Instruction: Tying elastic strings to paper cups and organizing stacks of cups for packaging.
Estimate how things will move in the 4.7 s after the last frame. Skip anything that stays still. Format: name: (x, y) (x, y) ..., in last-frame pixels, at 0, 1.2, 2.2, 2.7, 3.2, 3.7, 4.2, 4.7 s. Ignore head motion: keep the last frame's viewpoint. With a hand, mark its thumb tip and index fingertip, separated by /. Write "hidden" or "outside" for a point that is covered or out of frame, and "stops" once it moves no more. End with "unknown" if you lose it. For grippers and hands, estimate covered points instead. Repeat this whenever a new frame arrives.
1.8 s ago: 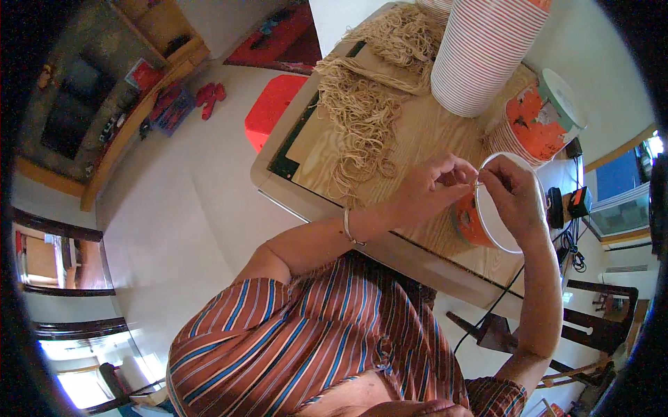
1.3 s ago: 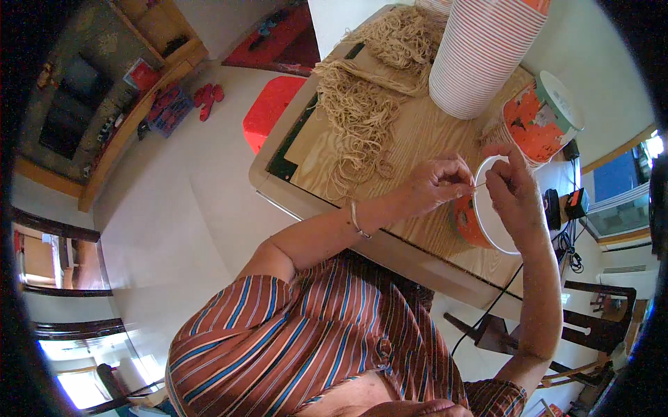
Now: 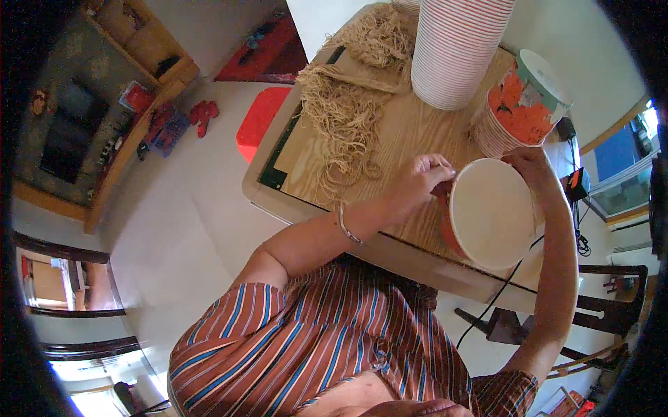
orange paper cup: (488, 215) (482, 220) (477, 210) (478, 208) (481, 208) (501, 217) hidden (568, 39)
beige elastic string: (482, 164) (524, 249) (518, 242) (515, 238) (519, 236) hidden hidden hidden
left hand: (453, 171)/(453, 177) (450, 180)/(447, 175) (445, 170)/(441, 166) (445, 170)/(441, 168) (445, 171)/(443, 164) (466, 177)/(462, 176) (585, 37)/(581, 27) (533, 48)/(541, 41)
right hand: (509, 156)/(504, 162) (507, 235)/(505, 210) (515, 226)/(528, 231) (527, 225)/(517, 236) (524, 225)/(521, 238) (535, 244)/(538, 247) (635, 119)/(636, 120) (578, 91)/(581, 94)

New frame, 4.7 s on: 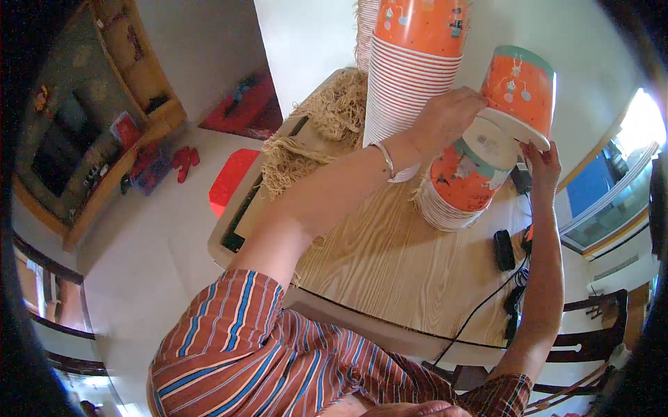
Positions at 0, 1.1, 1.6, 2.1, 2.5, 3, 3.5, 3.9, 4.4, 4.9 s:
orange paper cup: (518, 94) (490, 148) (487, 156) (487, 162) (487, 165) (487, 167) (487, 168) (481, 164) (466, 167) (466, 167)
left hand: (475, 115)/(483, 106) (434, 175)/(444, 165) (433, 179)/(440, 173) (432, 174)/(442, 165) (433, 175)/(445, 166) (434, 178)/(446, 166) (436, 180)/(445, 168) (431, 180)/(439, 168) (390, 166)/(400, 156) (385, 172)/(394, 159)
right hand: (530, 145)/(534, 146) (518, 179)/(519, 169) (514, 189)/(518, 179) (516, 197)/(521, 185) (515, 198)/(519, 188) (515, 197)/(516, 193) (511, 199)/(513, 194) (507, 193)/(506, 186) (454, 223)/(458, 201) (427, 214)/(434, 197)

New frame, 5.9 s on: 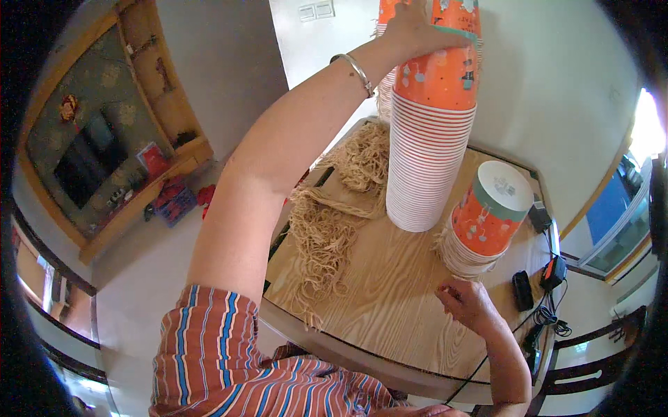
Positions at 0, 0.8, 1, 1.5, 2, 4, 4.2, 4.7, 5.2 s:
orange paper cup: (438, 71) (438, 58) (437, 29) outside outside (370, 255) (383, 237) stops
orange paper cup: hidden hidden (434, 80) (440, 38) (424, 11) (500, 300) (468, 322) (424, 317) (424, 310)
left hand: (480, 51)/outside (443, 48)/(416, 35) (445, 23)/(414, 8) outside outside (364, 296)/(380, 275) (379, 277)/(398, 249) (350, 264)/(358, 244) (292, 284)/(293, 276)
right hand: (441, 295)/(445, 296) (455, 93)/(479, 68) (459, 65)/(483, 41) (459, 15)/outside outside (547, 249)/(548, 238) (501, 283)/(502, 275) (443, 285)/(445, 274) (438, 278)/(438, 269)

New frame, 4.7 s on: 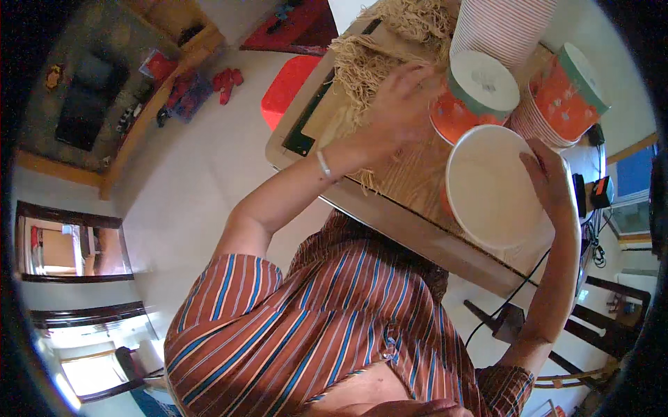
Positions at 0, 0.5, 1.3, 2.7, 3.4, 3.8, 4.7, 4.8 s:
orange paper cup: (495, 188) (494, 180) (498, 180) (497, 173) stops
beige elastic string: hidden hidden (368, 178) (368, 96) (387, 103) (397, 110) (511, 84) (539, 77)
left hand: (428, 115)/(443, 92) (352, 140)/(354, 130) (364, 176)/(368, 165) (359, 106)/(358, 97) (356, 84)/(368, 105) (388, 108)/(378, 120) (490, 85)/(486, 79) (507, 57)/(501, 55)
right hand: (527, 156)/(527, 144) (520, 147)/(517, 138) (544, 183)/(548, 157) (417, 182)/(414, 151) (389, 116)/(390, 116) (392, 126)/(394, 122) (519, 105)/(524, 100) (555, 110)/(562, 104)

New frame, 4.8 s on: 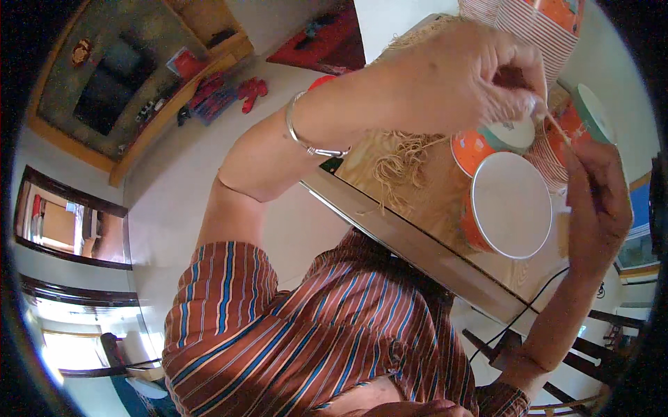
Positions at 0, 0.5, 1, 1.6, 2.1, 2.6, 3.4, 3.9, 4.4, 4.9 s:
orange paper cup: (507, 205) (507, 205) (507, 205) (507, 205) (507, 205) (507, 205) (507, 205) (507, 205) (507, 205) (516, 224)
beige elastic string: (558, 129) (509, 129) (507, 222) (503, 225) (505, 225) (505, 229) (502, 231) (499, 232) (474, 234) (467, 232)
left hand: (535, 113)/(528, 108) (449, 57)/(445, 59) (513, 161)/(507, 155) (504, 176)/(501, 173) (497, 188)/(504, 183) (497, 201)/(501, 192) (491, 214)/(503, 206) (470, 223)/(491, 211) (436, 227)/(451, 208) (436, 231)/(451, 212)
right hand: (568, 158)/(575, 153) (560, 223)/(560, 226) (531, 190)/(534, 166) (519, 184)/(522, 187) (512, 204)/(517, 197) (512, 208)/(517, 208) (512, 224)/(511, 222) (502, 232)/(502, 239) (485, 242)/(486, 242) (482, 241)/(483, 237)

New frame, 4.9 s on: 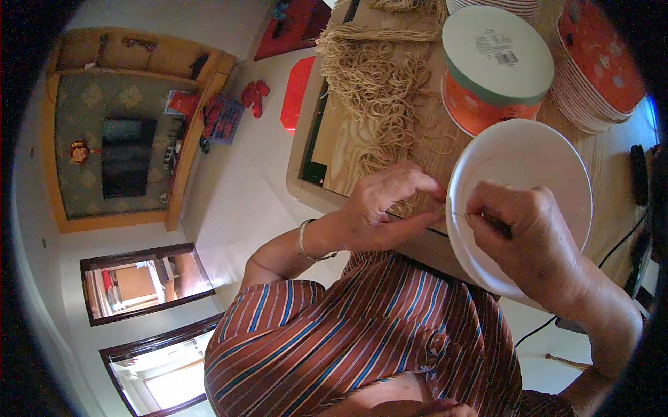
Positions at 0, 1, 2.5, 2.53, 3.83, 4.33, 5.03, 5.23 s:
orange paper cup: (517, 200) (518, 199) (485, 229) stops
beige elastic string: (459, 215) (455, 211) (462, 174) (463, 173) (503, 161) (507, 208) (505, 192) (505, 192)
left hand: (429, 215)/(437, 193) (439, 217)/(442, 200) (462, 162)/(471, 150) (466, 161)/(474, 148) (489, 162)/(491, 147) (491, 180)/(492, 174) (484, 162)/(482, 152) (488, 160)/(488, 150)
right hand: (481, 222)/(482, 218) (469, 218)/(475, 216) (477, 193)/(477, 191) (478, 195)/(478, 188) (498, 145)/(512, 163) (499, 145)/(506, 167) (502, 163)/(506, 165) (505, 167)/(509, 161)

